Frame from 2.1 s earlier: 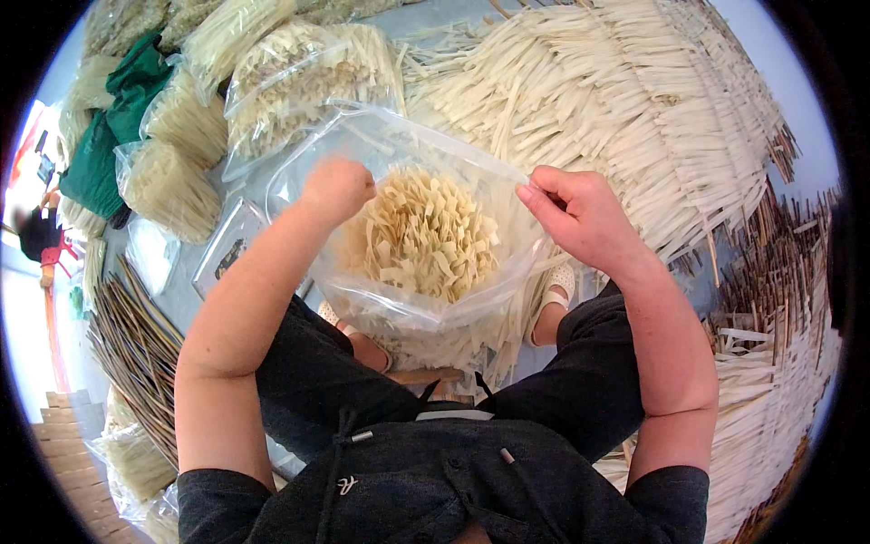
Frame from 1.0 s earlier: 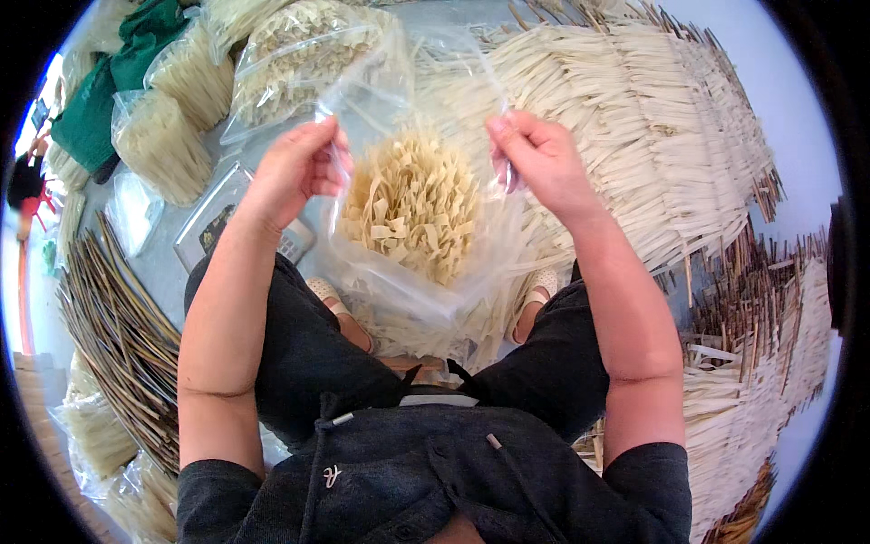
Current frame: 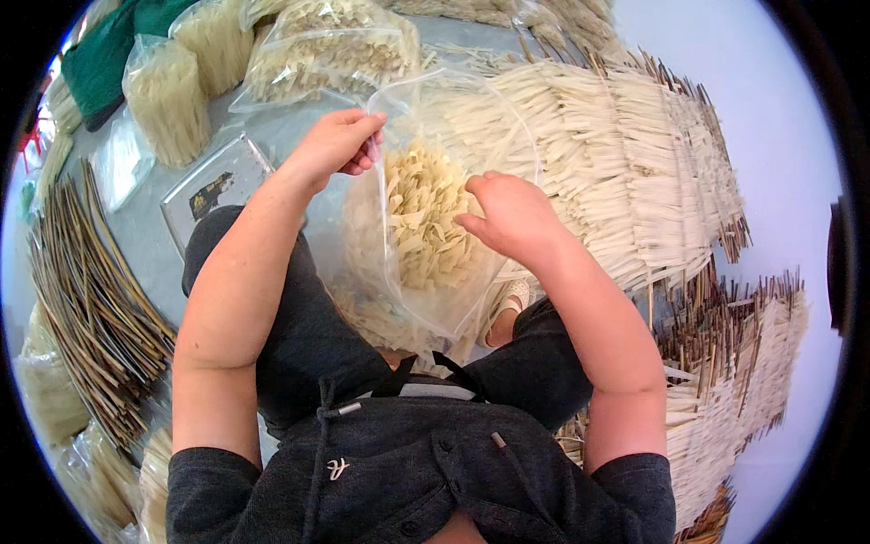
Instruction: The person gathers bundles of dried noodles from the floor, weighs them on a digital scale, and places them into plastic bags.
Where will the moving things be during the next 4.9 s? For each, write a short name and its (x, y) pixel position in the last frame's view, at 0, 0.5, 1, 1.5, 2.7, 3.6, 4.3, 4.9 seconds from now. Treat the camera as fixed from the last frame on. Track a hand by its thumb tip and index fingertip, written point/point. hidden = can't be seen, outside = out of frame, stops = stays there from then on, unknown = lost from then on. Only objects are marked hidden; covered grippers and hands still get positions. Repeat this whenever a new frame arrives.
clear zip bag filled with dried noodles: (424, 218) (420, 218) (423, 219) (443, 224) (422, 236) (434, 245) (434, 236) (425, 234)
left hand: (385, 114)/(376, 140) (393, 115)/(386, 140) (395, 120)/(387, 143) (399, 163)/(380, 187) (413, 125)/(417, 139) (441, 135)/(441, 149) (447, 141)/(445, 159) (443, 137)/(433, 160)
right hand: (471, 210)/(480, 202) (478, 264)/(476, 262) (476, 259)/(476, 259) (513, 199)/(522, 207) (430, 349)/(469, 341) (455, 313)/(475, 326) (467, 294)/(480, 304) (464, 282)/(472, 291)

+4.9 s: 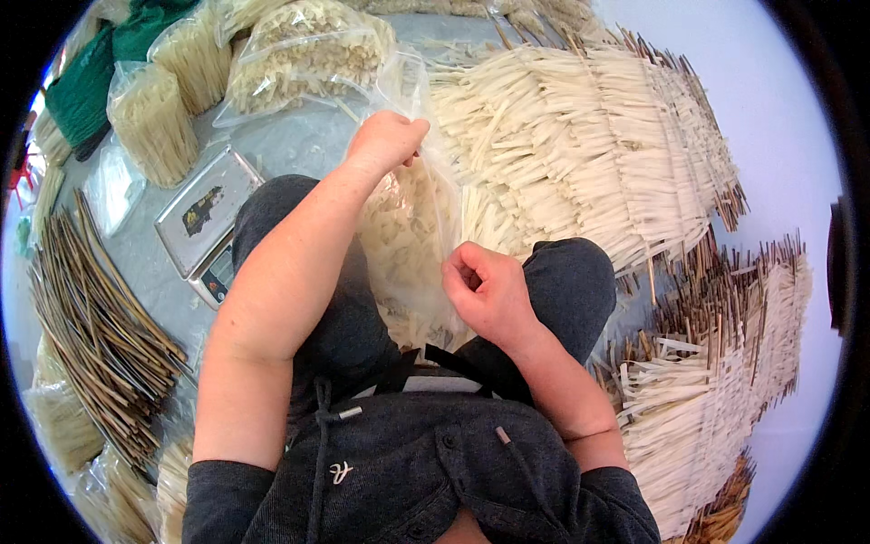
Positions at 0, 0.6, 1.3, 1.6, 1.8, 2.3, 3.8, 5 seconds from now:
clear zip bag filled with dried noodles: (408, 224) (400, 215) (405, 215) (404, 219) (400, 219) (392, 203) (409, 213) (417, 196)
left hand: (418, 128)/(412, 151) (411, 114)/(408, 137) (419, 119)/(412, 142) (417, 119)/(409, 142) (412, 126)/(397, 154) (462, 333)/(434, 326) (455, 384)/(435, 369) (455, 259)/(434, 260)
right hand: (449, 267)/(459, 276) (441, 256)/(453, 264) (439, 240)/(454, 249) (448, 234)/(461, 241) (445, 240)/(452, 248) (434, 246)/(442, 256) (439, 161)/(442, 166) (450, 136)/(449, 138)

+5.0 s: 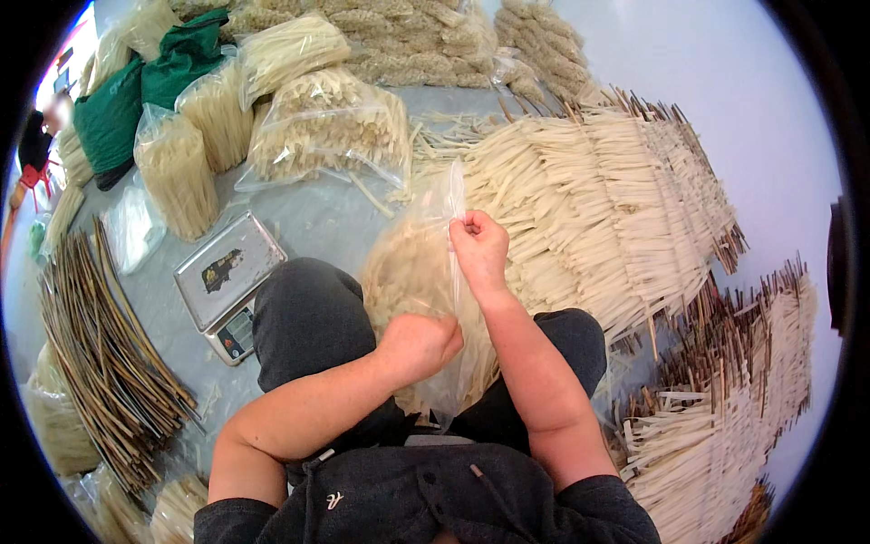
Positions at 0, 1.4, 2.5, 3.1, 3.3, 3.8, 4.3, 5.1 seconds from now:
clear zip bag filled with dried noodles: (424, 279) (419, 278) (417, 273) (421, 277) (421, 276) (420, 277) (418, 278) (434, 322)
left hand: (458, 336)/(439, 337) (465, 340)/(449, 340) (467, 324)/(452, 330) (468, 328)/(453, 332) (469, 329)/(454, 332) (469, 329)/(452, 334) (470, 339)/(453, 342) (439, 221)/(426, 242)
right hand: (454, 223)/(454, 225) (463, 181)/(465, 192) (465, 267)/(470, 277) (463, 281)/(466, 287) (467, 268)/(468, 274) (470, 191)/(469, 198) (496, 135)/(492, 148) (447, 260)/(452, 261)

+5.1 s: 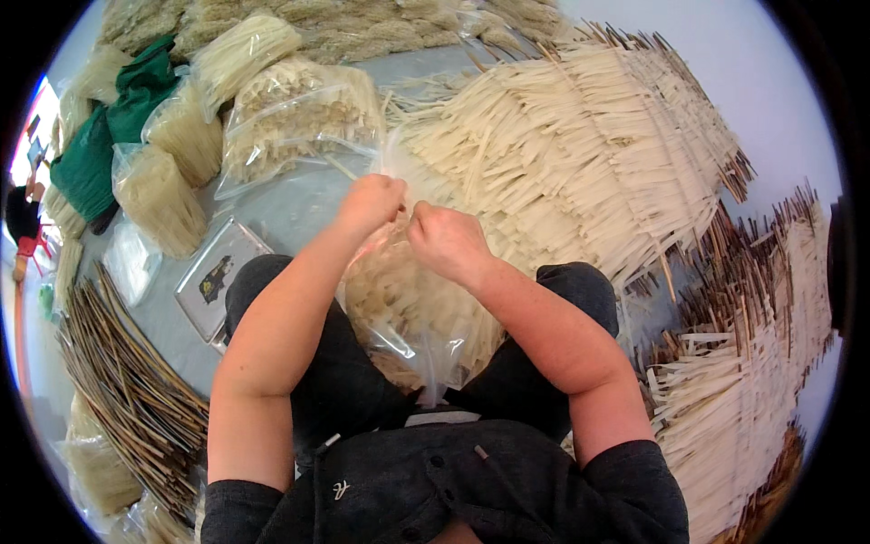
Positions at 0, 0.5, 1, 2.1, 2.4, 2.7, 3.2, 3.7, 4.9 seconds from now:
clear zip bag filled with dried noodles: (415, 292) (371, 258) (373, 254) (366, 271) (353, 267) (374, 253) (153, 202) hidden hidden
left hand: (402, 187)/(396, 211) (329, 148)/(340, 160) (335, 153)/(341, 177) (381, 211)/(383, 244) (377, 219)/(377, 234) (374, 176)/(386, 196) (57, 140)/(77, 149) unknown
right hand: (414, 225)/(422, 225) (427, 285)/(438, 283) (424, 283)/(451, 277) (388, 255)/(393, 253) (398, 269)/(407, 268) (460, 300)/(469, 310) (462, 170)/(480, 184) (463, 156)/(476, 172) (474, 210)/(482, 225)

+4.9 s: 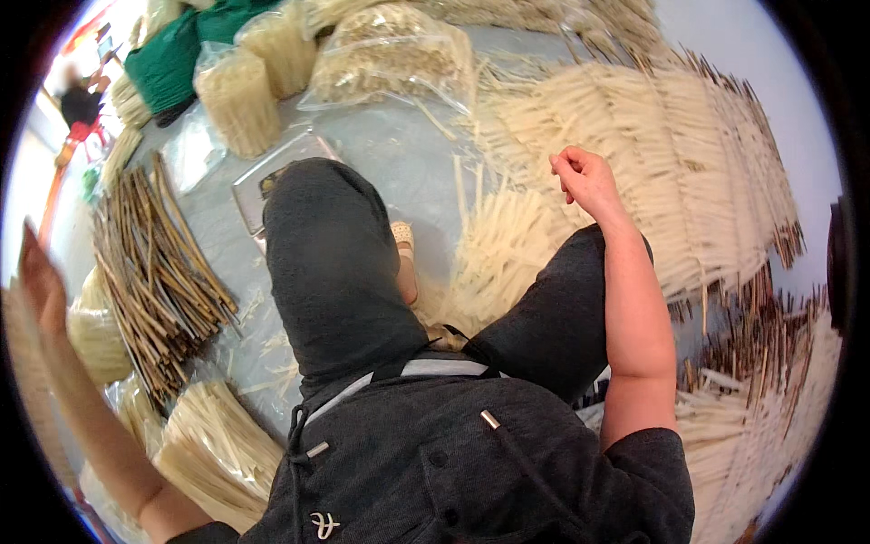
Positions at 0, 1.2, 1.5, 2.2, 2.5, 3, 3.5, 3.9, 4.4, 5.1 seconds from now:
bundle of flat dried noodles: (500, 258) (508, 252) (508, 257) (497, 244) (494, 244) (495, 247) (492, 241) (492, 241) (481, 261) (509, 269)
single dried noodle strip: (435, 120) (435, 120) (435, 120) (435, 120) (435, 120) (435, 120) (435, 120) (450, 167) (470, 240) hidden
single dried noodle strip: hidden (558, 144) (558, 144) (558, 144) (558, 144) (558, 144) (565, 147) (563, 202) (532, 244) hidden
left hand: (39, 250)/(45, 224) (471, 217)/(454, 201) (476, 236)/(464, 221) (481, 229)/(464, 228) (481, 230)/(464, 230) (486, 228)/(469, 226) (453, 179)/(453, 182) (447, 148)/(450, 146) (470, 216)/(445, 224) (498, 265)/(477, 265)
right hand: (556, 160)/(560, 177) (556, 274)/(561, 284) (569, 289)/(571, 296) (533, 222)/(543, 226) (514, 197)/(519, 200) (493, 195)/(497, 192) (541, 167)/(547, 172) (548, 232)/(551, 231) (518, 262)/(533, 276) (521, 262)/(535, 253)

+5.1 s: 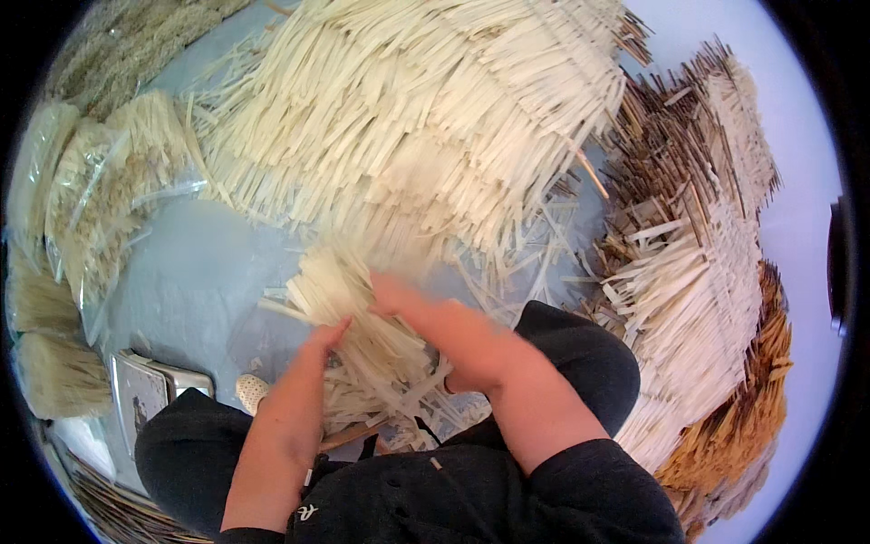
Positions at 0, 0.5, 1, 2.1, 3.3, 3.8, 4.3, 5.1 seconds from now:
bundle of flat dried noodles: (360, 313) (356, 330) stops
empty clear plastic bag: hidden (555, 501) hidden (504, 259) (581, 362) (544, 325) (520, 333) (236, 292)
empty clear plastic bag: hidden hidden hidden (550, 521) (489, 498) (545, 405) (573, 440) hidden
left hand: (347, 318)/(331, 327) (268, 242)/(265, 238) (112, 319)/(121, 294) (543, 339)/(529, 318) (573, 347)/(558, 328) (564, 343)/(547, 324) (499, 282)/(500, 263) (95, 246)/(127, 230)
right hand: (364, 303)/(369, 274) (614, 287)/(609, 286) (449, 425)/(453, 417) (551, 413)/(556, 404) (454, 490)/(465, 477) (546, 353)/(559, 336) (566, 394)/(588, 338) (413, 302)/(395, 287)

